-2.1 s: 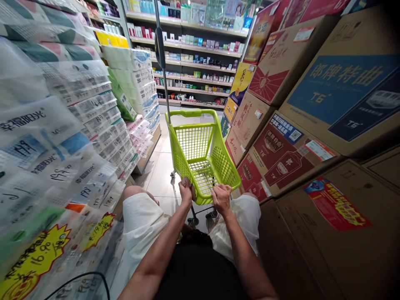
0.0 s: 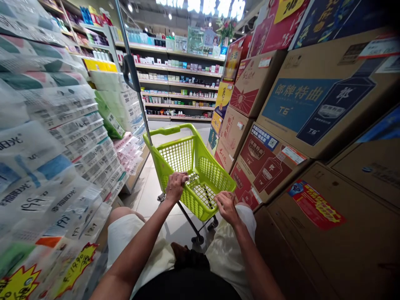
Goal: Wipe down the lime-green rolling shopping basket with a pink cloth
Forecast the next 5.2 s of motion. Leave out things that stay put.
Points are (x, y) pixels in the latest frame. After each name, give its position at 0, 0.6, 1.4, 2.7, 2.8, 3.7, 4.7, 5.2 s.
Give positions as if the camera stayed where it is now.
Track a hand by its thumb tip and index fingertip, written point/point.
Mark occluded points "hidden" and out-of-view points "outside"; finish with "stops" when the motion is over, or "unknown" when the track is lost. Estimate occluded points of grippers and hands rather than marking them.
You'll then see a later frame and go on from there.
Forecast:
lime-green rolling shopping basket: (189, 172) (181, 172) (176, 172) (177, 173) (177, 171) (178, 170) (180, 167) (180, 167)
pink cloth: (182, 178) (178, 180) (141, 164) (145, 176) (141, 174) (181, 191) (186, 192) (187, 196)
left hand: (186, 180)/(189, 180) (182, 181)/(185, 181) (148, 168)/(151, 166) (150, 182)/(151, 174) (149, 183)/(148, 174) (175, 192)/(177, 187) (186, 197)/(185, 191) (187, 196)/(185, 192)
right hand: (217, 199)/(214, 203) (206, 201)/(205, 205) (204, 195)/(204, 199) (205, 196)/(204, 202) (205, 196)/(204, 201) (208, 196)/(203, 196) (216, 195)/(206, 196) (215, 196)/(206, 197)

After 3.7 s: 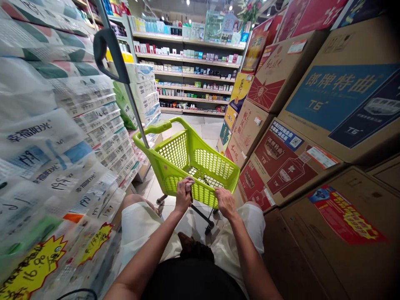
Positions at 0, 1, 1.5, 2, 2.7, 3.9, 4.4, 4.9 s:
pink cloth: (189, 184) (194, 186) (195, 189) (189, 186) (182, 181) (180, 180) hidden hidden
left hand: (183, 184)/(186, 180) (193, 190)/(193, 184) (195, 189)/(193, 185) unknown
right hand: (217, 191)/(211, 191) (225, 191)/(214, 191) (223, 193)/(214, 192) (219, 193)/(212, 195) (200, 189)/(198, 185) (203, 192)/(203, 186) (209, 189)/(208, 186) (216, 188)/(216, 185)

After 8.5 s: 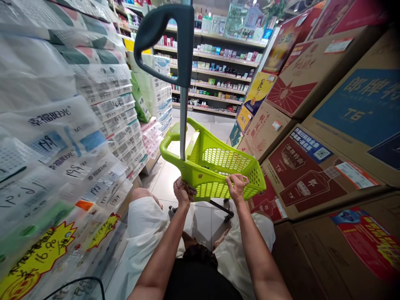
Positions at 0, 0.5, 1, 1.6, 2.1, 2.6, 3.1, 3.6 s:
lime-green rolling shopping basket: (211, 164) (213, 164) (215, 165) (218, 167) stops
pink cloth: (185, 187) (178, 175) (169, 160) (171, 150) (174, 158) (182, 171) (170, 163) (184, 169)
right hand: (227, 178)/(227, 180) (224, 174)/(222, 172) (211, 171)/(209, 174) (212, 172)/(210, 174) (219, 174)/(216, 178) (223, 178)/(220, 170) (217, 174)/(209, 172) (217, 173)/(209, 173)

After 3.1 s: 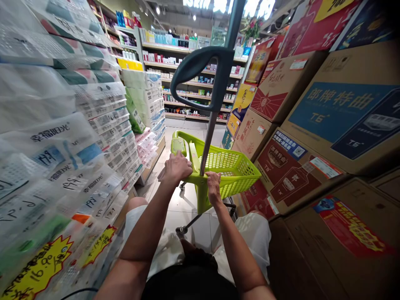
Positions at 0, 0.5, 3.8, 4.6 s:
lime-green rolling shopping basket: (214, 168) (213, 170) (198, 168) (203, 167)
pink cloth: (166, 171) (180, 175) (173, 159) (181, 158)
left hand: (187, 167)/(187, 169) (186, 165)/(185, 168) (177, 166)/(179, 161) (187, 162)/(191, 157)
right hand: (211, 178)/(203, 177) (210, 177)/(204, 178) (228, 180)/(223, 177) (210, 182)/(207, 189)

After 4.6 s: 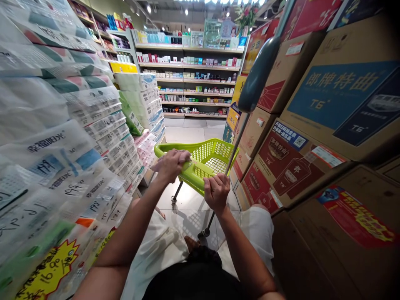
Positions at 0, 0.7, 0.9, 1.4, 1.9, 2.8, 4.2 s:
pink cloth: (177, 157) (185, 163) (187, 165) (184, 163) (177, 161) (172, 170) (174, 178)
right hand: (207, 180)/(204, 187) (209, 180)/(209, 188) (214, 180)/(213, 188) (223, 175)/(222, 182) (217, 166)/(220, 173) (218, 168)/(221, 174) (229, 169)/(226, 162)

